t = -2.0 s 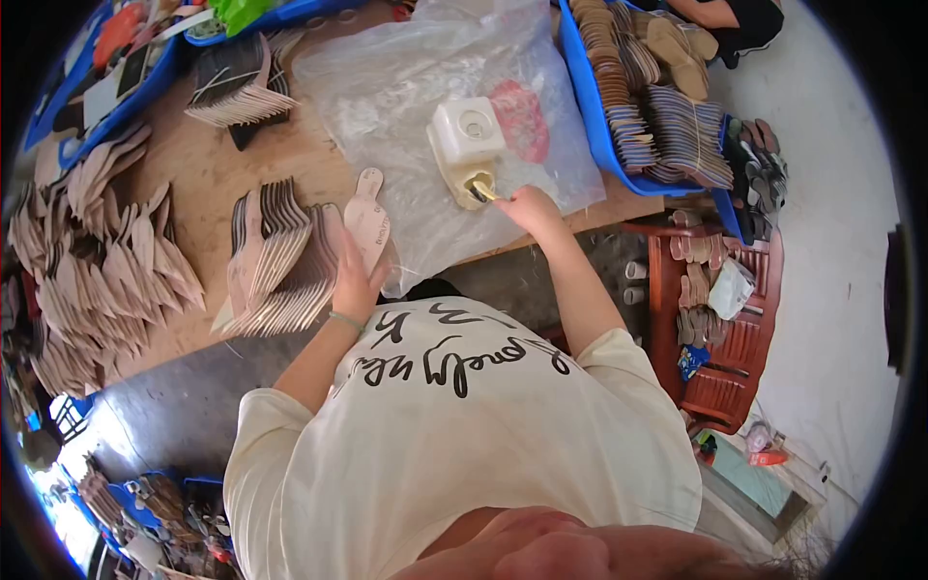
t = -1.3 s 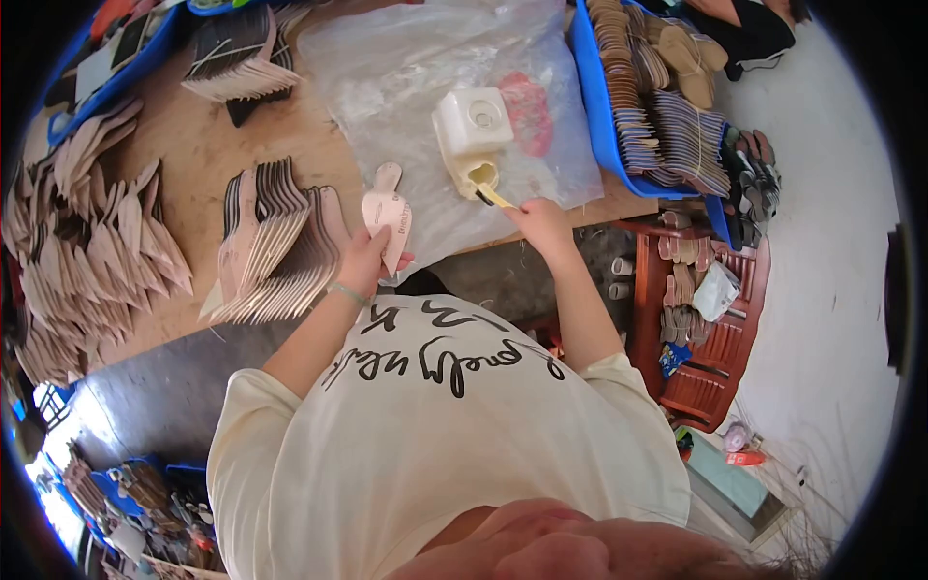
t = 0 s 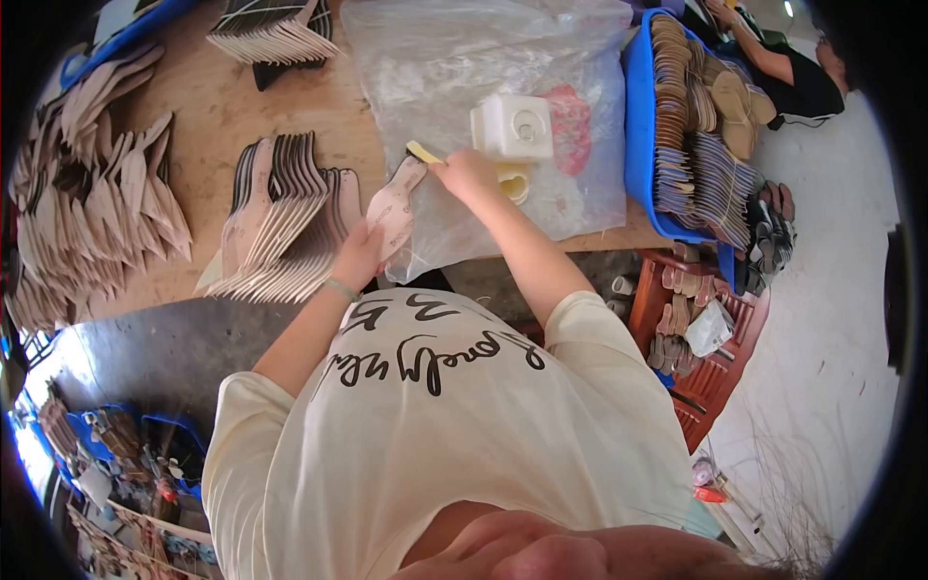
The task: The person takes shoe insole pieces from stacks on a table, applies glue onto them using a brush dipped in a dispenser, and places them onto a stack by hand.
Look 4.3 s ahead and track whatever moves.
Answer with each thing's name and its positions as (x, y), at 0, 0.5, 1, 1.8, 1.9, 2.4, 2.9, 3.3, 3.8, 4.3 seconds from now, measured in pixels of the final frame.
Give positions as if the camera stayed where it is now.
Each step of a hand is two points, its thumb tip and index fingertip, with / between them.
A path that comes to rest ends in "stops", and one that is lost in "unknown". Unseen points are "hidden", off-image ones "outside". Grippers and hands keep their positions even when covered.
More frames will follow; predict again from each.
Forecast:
yellow-handled glue brush: (426, 155) (410, 207) (543, 207) (538, 218) (514, 208) (410, 217) (422, 210) (433, 192) (441, 165) (406, 182)
pink pointed shoe insole: (392, 207) (396, 213) (395, 206) (383, 176) (395, 177) (391, 183) (393, 186) stops
left hand: (381, 228)/(384, 229) (385, 230)/(375, 233) (400, 244)/(367, 207) (373, 200)/(362, 194) (379, 188)/(369, 195) (367, 181)/(367, 196) (372, 197)/(374, 211) (372, 203)/(371, 213) stops
right hand: (431, 168)/(454, 175) (422, 225)/(447, 231) (553, 219)/(570, 229) (545, 234)/(557, 238) (528, 229)/(535, 238) (428, 233)/(429, 249) (437, 229)/(446, 243) (443, 209)/(452, 226) (443, 176)/(453, 186) (419, 199)/(429, 207)

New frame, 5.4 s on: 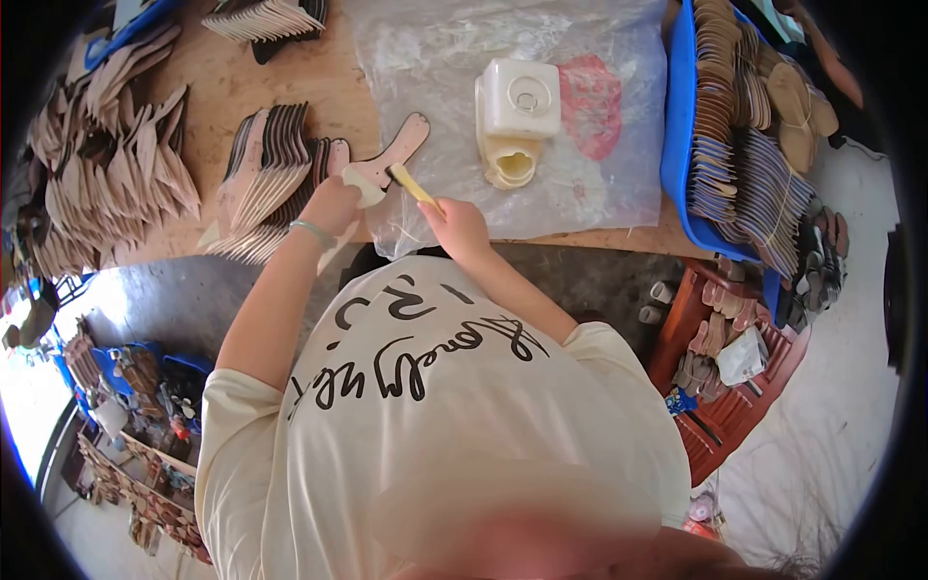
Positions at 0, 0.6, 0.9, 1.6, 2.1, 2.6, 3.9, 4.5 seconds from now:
yellow-handled glue brush: (415, 188) (406, 183) (437, 151) (400, 181) (390, 173) (402, 168) (355, 214) (224, 313)
pink pointed shoe insole: (380, 170) (375, 170) (374, 176) (345, 214) (377, 194) (379, 191) (203, 288) (224, 270)
left hand: (352, 198)/(354, 198) (353, 195)/(357, 196) (353, 201)/(356, 199) (323, 249)/(340, 238) (372, 220)/(376, 218) (371, 223)/(377, 220) (190, 345)/(205, 303) (209, 328)/(224, 292)
right hand: (423, 206)/(436, 219) (417, 199)/(429, 218) (440, 175)/(445, 192) (409, 219)/(419, 212) (395, 189)/(408, 200) (407, 191)/(420, 200) (359, 276)/(377, 243) (244, 368)/(241, 333)

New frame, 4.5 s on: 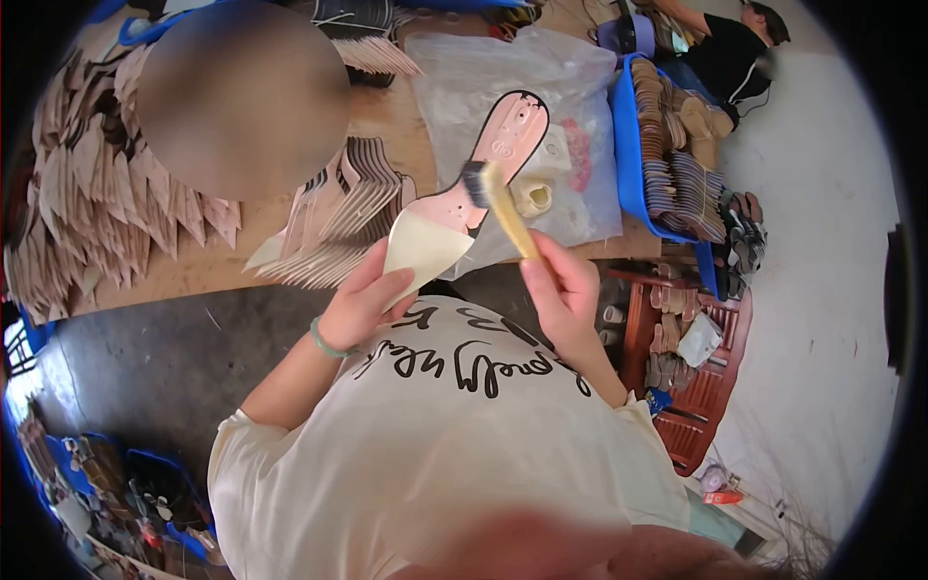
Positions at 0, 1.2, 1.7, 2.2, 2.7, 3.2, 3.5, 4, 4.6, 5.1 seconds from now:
yellow-handled glue brush: (509, 217) (507, 181) (500, 196) (542, 188) (618, 202) (595, 206) (595, 200) (565, 216) (554, 199) (567, 212)
pink pointed shoe insole: (457, 207) (181, 133) (151, 168) hidden hidden hidden hidden hidden hidden hidden
pink pointed shoe insole: (310, 203) (310, 203) (310, 203) (310, 203) (310, 203) (295, 188) (290, 169) (442, 222) (468, 229) (465, 218)
left hand: (408, 274)/(423, 241) (192, 181)/(182, 171) (163, 202)/(149, 177) (301, 181)/(294, 173) (282, 199)/(279, 205) (291, 185)/(283, 190) (275, 169)/(268, 176) (450, 240)/(440, 223) (483, 241)/(470, 230) (480, 223)/(465, 220)
right hand: (525, 263)/(521, 235) (520, 219)/(515, 197) (512, 234)/(508, 213) (549, 226)/(541, 207) (622, 226)/(613, 218) (602, 225)/(596, 218) (604, 220)/(598, 213) (580, 227)/(581, 236) (565, 212)/(569, 218) (577, 221)/(579, 226)

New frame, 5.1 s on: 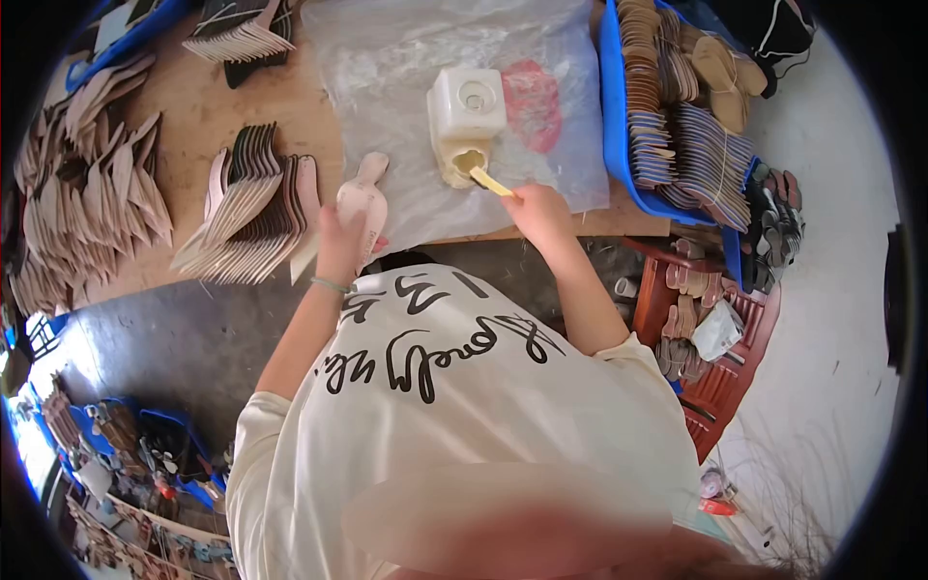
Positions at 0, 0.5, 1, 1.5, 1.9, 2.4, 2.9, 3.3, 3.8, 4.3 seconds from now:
yellow-handled glue brush: (493, 184) (417, 204) (368, 202) (381, 186) (398, 168) (383, 154) (373, 188) (372, 194) (482, 168) (485, 173)
pink pointed shoe insole: (361, 200) (356, 202) (335, 204) (336, 204) (336, 203) (344, 209) (352, 212) (356, 209) (353, 199) (331, 178)
left hand: (359, 210)/(351, 206) (349, 210)/(359, 214) (326, 215)/(334, 223) (328, 217)/(332, 223) (328, 221)/(332, 226) (332, 227)/(328, 229) (342, 231)/(333, 231) (348, 231)/(339, 234) (353, 236)/(324, 202) (320, 220)/(308, 218)
right hand: (506, 196)/(514, 203) (444, 223)/(443, 214) (393, 216)/(392, 209) (396, 202)/(402, 203) (406, 183)/(417, 193) (395, 166)/(408, 172) (394, 204)/(401, 205) (392, 209)/(403, 213) (495, 178)/(511, 187) (499, 185)/(512, 187)

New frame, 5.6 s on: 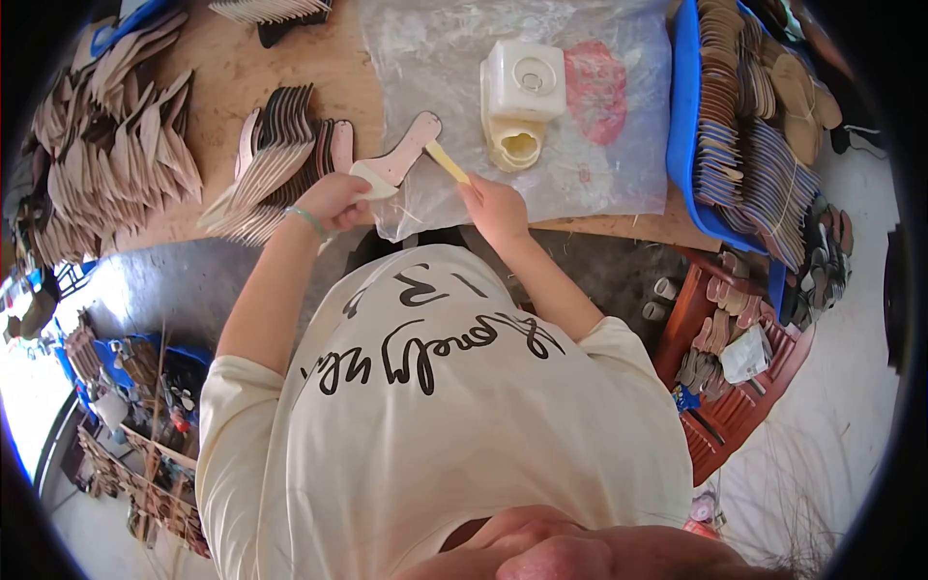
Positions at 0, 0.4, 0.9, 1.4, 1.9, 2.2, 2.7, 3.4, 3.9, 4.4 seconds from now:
yellow-handled glue brush: (450, 165) (430, 180) (453, 141) (425, 140) (381, 179) (395, 176) (444, 171) (451, 170) (394, 170) (487, 116)
pink pointed shoe insole: (389, 168) (389, 166) (392, 170) (389, 169) (394, 171) (399, 171) (395, 178) (379, 180) (375, 184) (294, 198)
left hand: (367, 186)/(366, 196) (370, 191)/(369, 198) (370, 194)/(372, 201) (367, 196)/(369, 201) (374, 204)/(373, 212) (373, 209)/(374, 212) (375, 203)/(373, 210) (350, 214)/(355, 217) (372, 210)/(370, 211) (281, 229)/(280, 237)
right hand: (463, 187)/(470, 189) (444, 202)/(451, 208) (455, 163)/(465, 174) (434, 164)/(445, 164) (400, 202)/(400, 203) (409, 194)/(414, 189) (454, 196)/(457, 204) (463, 205)/(465, 210) (400, 193)/(410, 204) (486, 145)/(494, 141)

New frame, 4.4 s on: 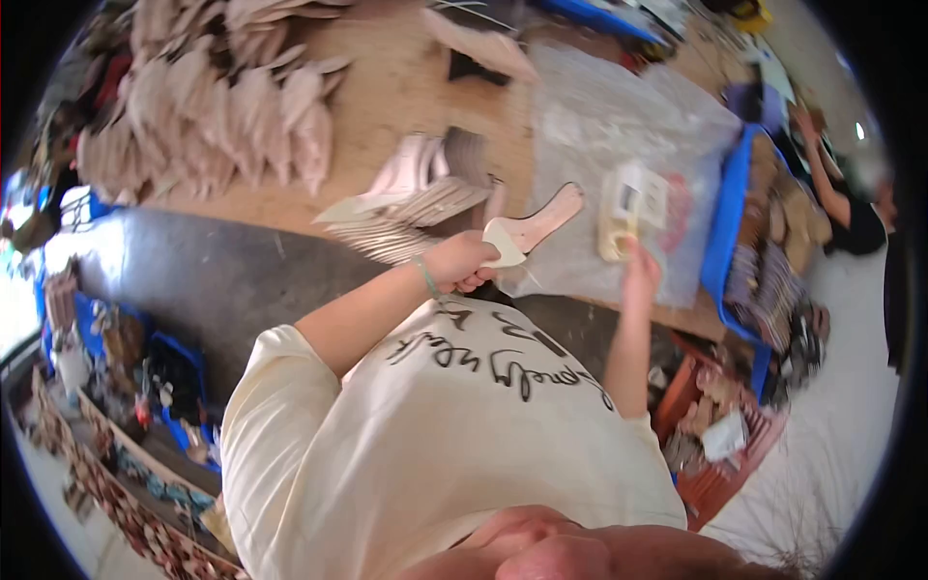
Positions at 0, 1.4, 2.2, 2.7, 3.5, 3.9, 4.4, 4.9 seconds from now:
yellow-handled glue brush: (632, 220) (642, 266) (633, 252) (636, 265) (576, 257) (567, 238) (576, 219) (564, 211)
pink pointed shoe insole: (394, 177) (394, 177) (499, 215) (533, 222) (540, 231) (536, 229) stops
left hand: (497, 254)/(493, 260) (364, 180)/(363, 174) (488, 238)/(482, 198) (539, 258)/(517, 196) (535, 224)/(538, 235) (530, 226)/(531, 235) (523, 222)/(522, 236) (527, 235)/(518, 232)
right hand: (631, 241)/(628, 238) (644, 290)/(643, 286) (639, 264)/(643, 272) (640, 280)/(641, 288) (585, 278)/(585, 270) (573, 257)/(568, 254) (580, 233)/(576, 244) (571, 228)/(575, 237)

